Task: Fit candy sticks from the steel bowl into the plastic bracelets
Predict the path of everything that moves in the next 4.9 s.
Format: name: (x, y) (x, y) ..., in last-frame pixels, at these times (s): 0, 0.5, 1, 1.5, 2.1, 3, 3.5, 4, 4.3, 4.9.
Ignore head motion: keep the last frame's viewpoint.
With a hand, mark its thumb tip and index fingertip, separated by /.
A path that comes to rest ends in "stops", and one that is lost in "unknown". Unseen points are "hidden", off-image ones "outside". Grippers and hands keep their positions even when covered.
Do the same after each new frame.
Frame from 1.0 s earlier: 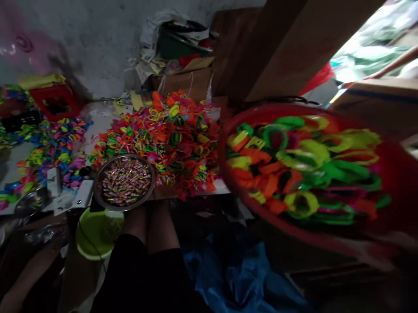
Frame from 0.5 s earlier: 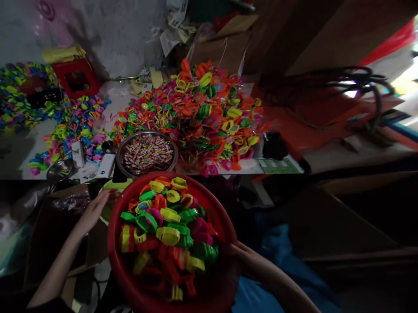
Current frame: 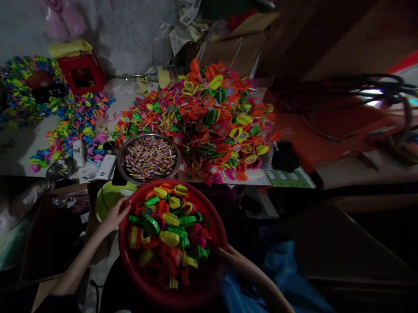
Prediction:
red plastic basin of bracelets: (172, 243) (172, 219) stops
yellow plastic bracelet: (181, 190) (181, 187) (184, 180) (183, 176) (177, 178) (173, 180) (171, 186) (158, 163) (160, 80) hidden
single candy stick: hidden hidden hidden (159, 163) (164, 178) (163, 179) hidden hidden hidden hidden
left hand: (129, 205)/(130, 198) (149, 170)/(153, 167) (154, 169)/(154, 166) (159, 166)/(162, 159) (165, 181)/(166, 178) (161, 181)/(164, 172) (162, 188)/(161, 185) (154, 166)/(149, 168) (157, 91)/(149, 66) (149, 165)/(152, 162)
right hand: (209, 247)/(207, 249) (186, 193)/(178, 190) (181, 186)/(181, 177) (180, 180)/(180, 170) (176, 182)/(170, 171) (178, 183)/(166, 174) (166, 188)/(164, 181) (184, 203)/(175, 189) (182, 203)/(174, 193) (182, 203)/(175, 199)

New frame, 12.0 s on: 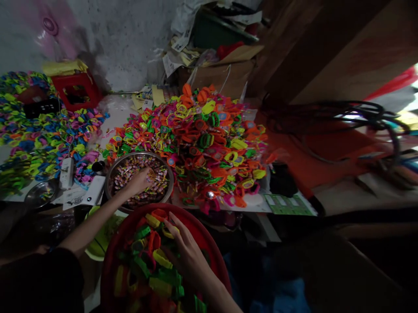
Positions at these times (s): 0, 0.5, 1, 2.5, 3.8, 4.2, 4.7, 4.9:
red plastic basin of bracelets: (165, 265) (165, 265) (165, 265) (165, 265) (165, 265) (165, 265) (168, 279) (153, 287)
yellow plastic bracelet: (168, 232) (172, 232) (164, 241) stops
orange plastic bracelet: hidden hidden hidden (165, 230) (176, 220) (204, 171) hidden hidden
handful of candy sticks: hidden hidden (147, 187) (145, 226) (137, 230) (137, 242) (105, 235) (83, 246)
left hand: (152, 184)/(154, 174) (152, 181)/(160, 175) (151, 191)/(151, 182) (147, 236)/(151, 224) (145, 238)/(144, 230) (144, 248)/(141, 241) (115, 232)/(113, 233) (97, 240)/(97, 240)
right hand: (166, 245)/(165, 222) (176, 236)/(169, 225) (168, 224)/(165, 223) (158, 237)/(158, 224) (173, 228)/(173, 224) (195, 168)/(198, 159) (215, 241)/(203, 244) (203, 238)/(190, 240)

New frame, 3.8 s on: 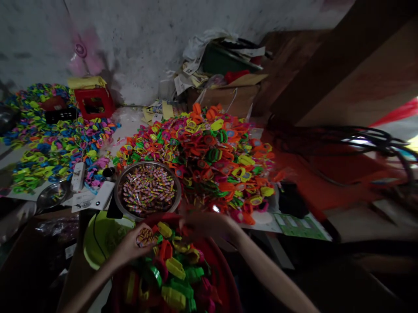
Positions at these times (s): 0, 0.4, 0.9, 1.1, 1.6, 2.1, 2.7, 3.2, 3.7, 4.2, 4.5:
red plastic basin of bracelets: (175, 274) (175, 274) (176, 292) (161, 301) (151, 291) stops
yellow plastic bracelet: (182, 245) (182, 245) (182, 245) (182, 245) (182, 245) (168, 249) (167, 247) (165, 253) (163, 258) (181, 191) hidden
yellow plastic bracelet: (165, 230) (165, 230) (165, 230) (165, 230) (165, 230) (165, 230) (165, 230) (165, 230) (165, 230) (165, 230) (145, 228)
orange plastic bracelet: (186, 230) (217, 183) hidden hidden hidden hidden hidden hidden hidden hidden hidden
handful of candy sticks: (146, 237) (145, 250) (114, 239) (93, 248) (118, 246) (140, 244) (140, 244) (139, 253) (135, 251) (117, 234) (119, 232)
left hand: (154, 246)/(152, 238) (152, 256)/(149, 249) (124, 237)/(121, 238) (107, 243)/(105, 243) (127, 247)/(123, 240) (147, 249)/(147, 240) (149, 251)/(149, 243) (140, 262)/(146, 253) (140, 258)/(140, 249) (129, 238)/(123, 229) (130, 238)/(125, 230)
right hand: (183, 238)/(182, 234) (208, 179)/(210, 171) (225, 257)/(211, 260) (212, 253)/(198, 254) (172, 250)/(172, 245) (162, 248)/(162, 243) (159, 257)/(160, 243) (159, 266)/(157, 258) (160, 271)/(163, 269) (180, 191)/(185, 180) (150, 234)/(151, 227)

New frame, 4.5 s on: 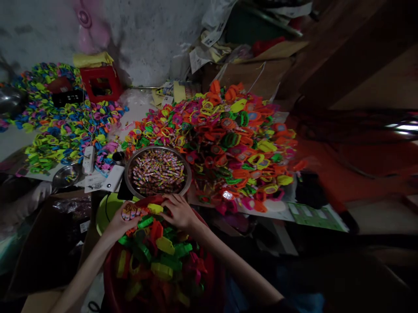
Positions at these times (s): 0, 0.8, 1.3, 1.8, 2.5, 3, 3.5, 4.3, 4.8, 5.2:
yellow plastic bracelet: (155, 209) (174, 223) (172, 226) (171, 230) (202, 128) hidden hidden hidden hidden hidden
green plastic bracelet: hidden hidden hidden hidden hidden hidden (169, 244) (168, 226) (175, 219) (174, 227)
handful of candy sticks: (131, 211) (146, 217) (150, 226) (152, 231) (132, 220) (133, 218) (137, 218) (146, 225) stops
left hand: (142, 217)/(136, 210) (152, 221)/(153, 213) (149, 230)/(156, 221) (151, 236)/(157, 228) (140, 223)/(139, 217) (141, 221)/(139, 216) (146, 221)/(142, 217) (157, 233)/(152, 224) (156, 228)/(152, 219) (155, 226)/(154, 222)
right hand: (159, 214)/(161, 208) (164, 226)/(167, 219) (162, 230)/(163, 223) (161, 233)/(166, 231) (202, 140)/(209, 127) (170, 236)/(164, 225) (172, 249)/(166, 238) (172, 223)/(169, 209) (175, 226)/(171, 219) (170, 233)/(166, 224)

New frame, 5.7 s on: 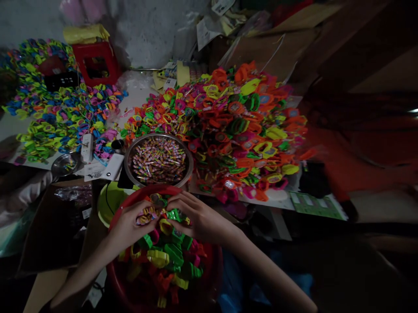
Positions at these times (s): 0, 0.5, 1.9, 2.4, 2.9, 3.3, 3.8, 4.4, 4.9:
green plastic bracelet: (174, 216) (173, 221) (214, 75) hidden hidden hidden hidden hidden hidden
green plastic bracelet: hidden hidden hidden hidden (175, 214) (172, 215) (172, 206) (178, 216) (178, 222)
handful of candy sticks: (146, 216) (150, 221) (138, 208) (140, 210) (147, 215) (151, 218) (150, 221) (150, 217) (152, 220)
left hand: (154, 218)/(157, 212) (153, 225)/(159, 220) (146, 212)/(145, 208) (149, 213)/(148, 209) (157, 219)/(158, 213) (161, 224)/(163, 212) (161, 221)/(160, 215) (160, 221)/(157, 215) (159, 221)/(161, 216)
right hand: (169, 221)/(167, 214) (167, 228)/(164, 218) (241, 128)/(253, 99) (172, 248)/(171, 237) (172, 229)/(168, 208) (171, 226)/(165, 206) (173, 217)/(172, 194) (173, 222)/(168, 212) (172, 232)/(167, 214)

